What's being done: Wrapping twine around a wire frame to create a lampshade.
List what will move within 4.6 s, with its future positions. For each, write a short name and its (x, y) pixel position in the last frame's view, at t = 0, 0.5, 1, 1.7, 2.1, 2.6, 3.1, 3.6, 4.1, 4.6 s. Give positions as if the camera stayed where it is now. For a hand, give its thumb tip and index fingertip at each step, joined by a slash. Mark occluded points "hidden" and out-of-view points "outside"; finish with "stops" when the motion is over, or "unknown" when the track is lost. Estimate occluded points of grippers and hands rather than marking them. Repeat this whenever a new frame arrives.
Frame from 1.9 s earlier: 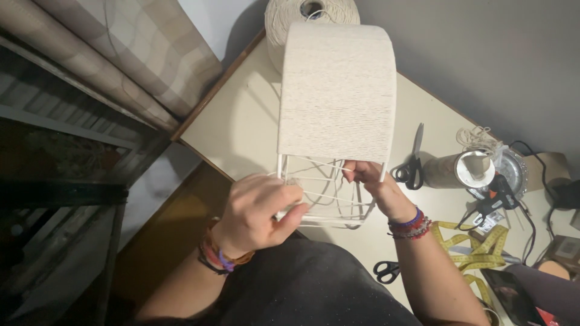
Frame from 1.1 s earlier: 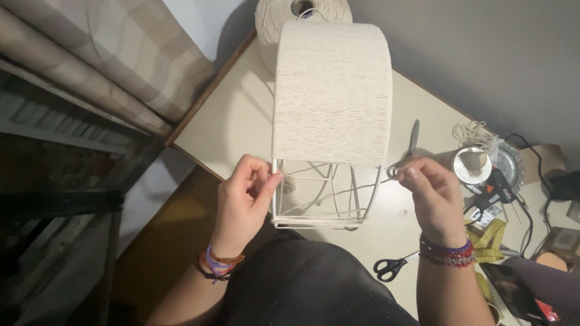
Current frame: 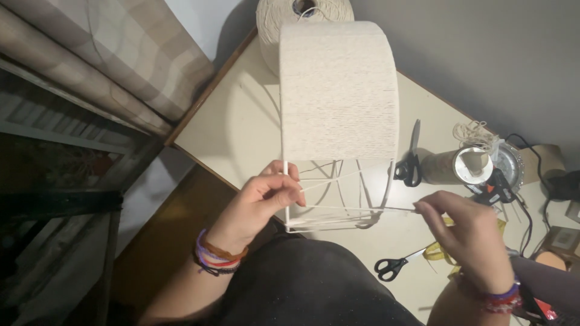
black binder clip: hidden hidden hidden hidden hidden (411, 161) (399, 159) (397, 161) (398, 157) (399, 156)
left hand: (299, 192)/(302, 203) (256, 178)/(261, 194) (265, 147)/(268, 157) (277, 154)/(280, 171) (277, 155)/(282, 166) (280, 154)/(280, 174) (285, 160)/(281, 168) (287, 161)/(281, 172) (287, 159)/(281, 170) (276, 163)/(296, 157)
right hand: (419, 209)/(421, 211) (379, 173)/(374, 184) (378, 182)/(373, 194) (370, 153)/(372, 151) (374, 146)/(372, 147) (418, 171)/(426, 174) (406, 164)/(426, 172) (406, 165)/(429, 176) (407, 161)/(426, 173) (391, 185)/(381, 182)

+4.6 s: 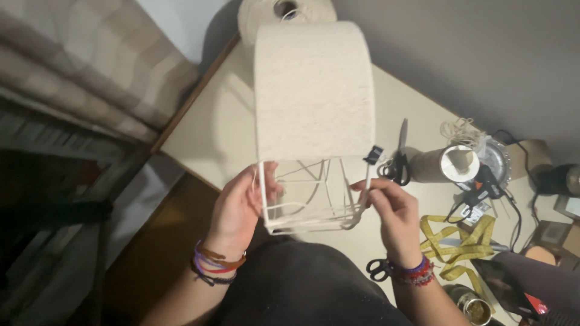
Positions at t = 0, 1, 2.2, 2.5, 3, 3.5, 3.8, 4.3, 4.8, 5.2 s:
small bundle of cream twine: (276, 188) (263, 190) (376, 309) outside (273, 299) (294, 174) (349, 172) (393, 279) (387, 312) (247, 303)
left hand: (252, 170)/(274, 163) (258, 189)/(260, 185) (302, 269)/(311, 266) (344, 324)/(333, 319) (276, 306)/(264, 255) (296, 179)/(291, 165) (347, 159)/(344, 149) (242, 251)/(247, 254) (292, 303)/(290, 301) (261, 299)/(259, 257)
right hand: (369, 189)/(360, 185) (394, 230)/(390, 225) (378, 301)/(365, 293) (426, 323)/(409, 307) (285, 292)/(282, 281) (386, 189)/(386, 183) (351, 172)/(353, 163) (400, 274)/(387, 263) (400, 299)/(388, 286) (255, 300)/(253, 292)

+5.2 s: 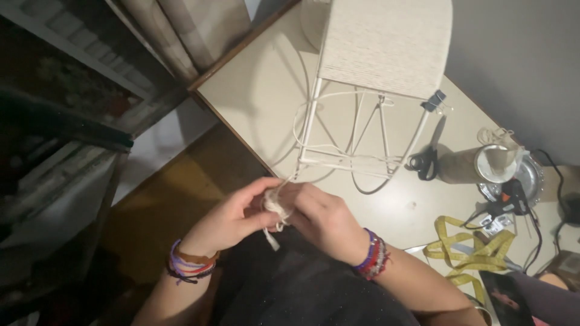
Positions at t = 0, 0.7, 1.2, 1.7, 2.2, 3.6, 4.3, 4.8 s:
small bundle of cream twine: (277, 205) (406, 113) (432, 153) (374, 259) (302, 205) (448, 214) (406, 231) (256, 173)
left hand: (281, 221)/(287, 185) (360, 89)/(369, 80) (325, 125)/(333, 117) (365, 249)/(399, 209) (268, 193)/(275, 161) (276, 181)/(288, 184) (165, 143)/(174, 164) (260, 191)/(267, 158)
right hand: (282, 210)/(280, 204) (417, 113)/(417, 98) (420, 175)/(426, 163) (381, 266)/(368, 249) (319, 217)/(317, 200) (421, 222)/(417, 208) (388, 232)/(382, 218) (267, 201)/(259, 164)

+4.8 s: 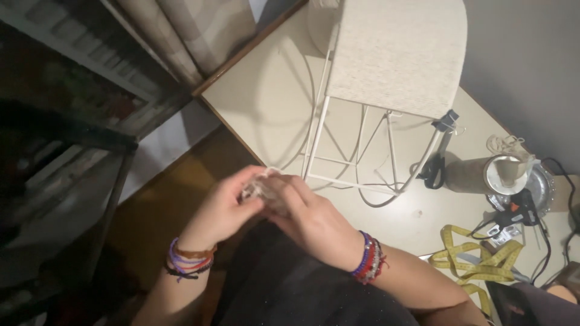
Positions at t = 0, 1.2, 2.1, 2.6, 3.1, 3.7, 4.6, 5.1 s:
small bundle of cream twine: (261, 189) (449, 189) (394, 229) (363, 190) stops
left hand: (264, 205)/(271, 172) (302, 138)/(299, 141) (372, 224)/(361, 226) (376, 254)/(356, 254) (364, 232)/(358, 237) (371, 227)/(383, 238) (401, 240)/(408, 228) (357, 229)/(356, 223)
right hand: (271, 217)/(264, 181) (472, 191)/(466, 190) (405, 240)/(404, 230) (401, 220)/(401, 198) (439, 230)/(426, 242) (401, 232)/(387, 242) (379, 242)/(385, 249) (433, 167)/(412, 154)

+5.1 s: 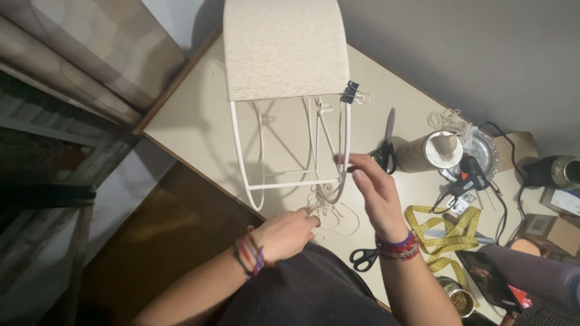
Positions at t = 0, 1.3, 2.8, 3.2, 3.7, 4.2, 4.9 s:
twine-wrapped wire lampshade frame: (288, 85) (288, 85) (266, 116) (267, 111) (292, 124) (275, 117) (269, 120)
black binder clip: (350, 92) (352, 148) hidden hidden hidden (327, 166) (327, 166)
left hand: (313, 239)/(313, 232) (265, 187)/(272, 194) (215, 167)/(219, 165) (220, 143)/(228, 144) (242, 137)/(253, 140) (236, 169)/(243, 170) (236, 177)/(244, 178)
right hand: (355, 169)/(337, 159) (369, 154)/(358, 172) (349, 177)/(332, 199) (332, 186)/(312, 187) (334, 202)/(306, 164) (368, 171)/(344, 176) (263, 204)/(245, 188)

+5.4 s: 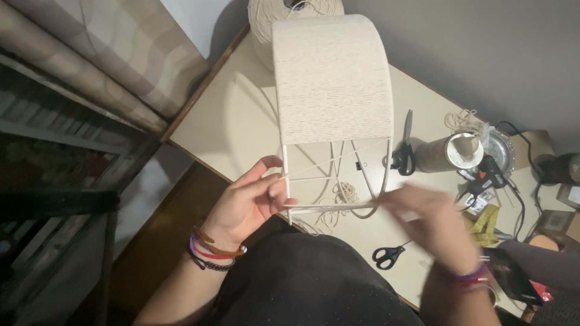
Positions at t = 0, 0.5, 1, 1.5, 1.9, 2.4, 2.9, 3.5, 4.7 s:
twine-wrapped wire lampshade frame: (333, 116) (334, 117) (334, 123) (336, 130) (340, 131) (338, 128) (338, 129) (334, 134) (330, 124)
left hand: (276, 180)/(283, 167) (280, 186)/(284, 170) (281, 193)/(280, 177) (269, 157)/(271, 155) (322, 160)/(331, 152) (179, 97)/(189, 96) (289, 176)/(288, 178) (288, 180)/(303, 201) (296, 160)/(296, 177)
right hand: (378, 213)/(373, 205) (413, 185)/(416, 193) (394, 177)/(377, 168) (366, 187)/(362, 202) (368, 208)/(337, 173) (365, 193)/(343, 179) (399, 172)/(377, 180) (335, 204)/(329, 199) (405, 215)/(417, 231)

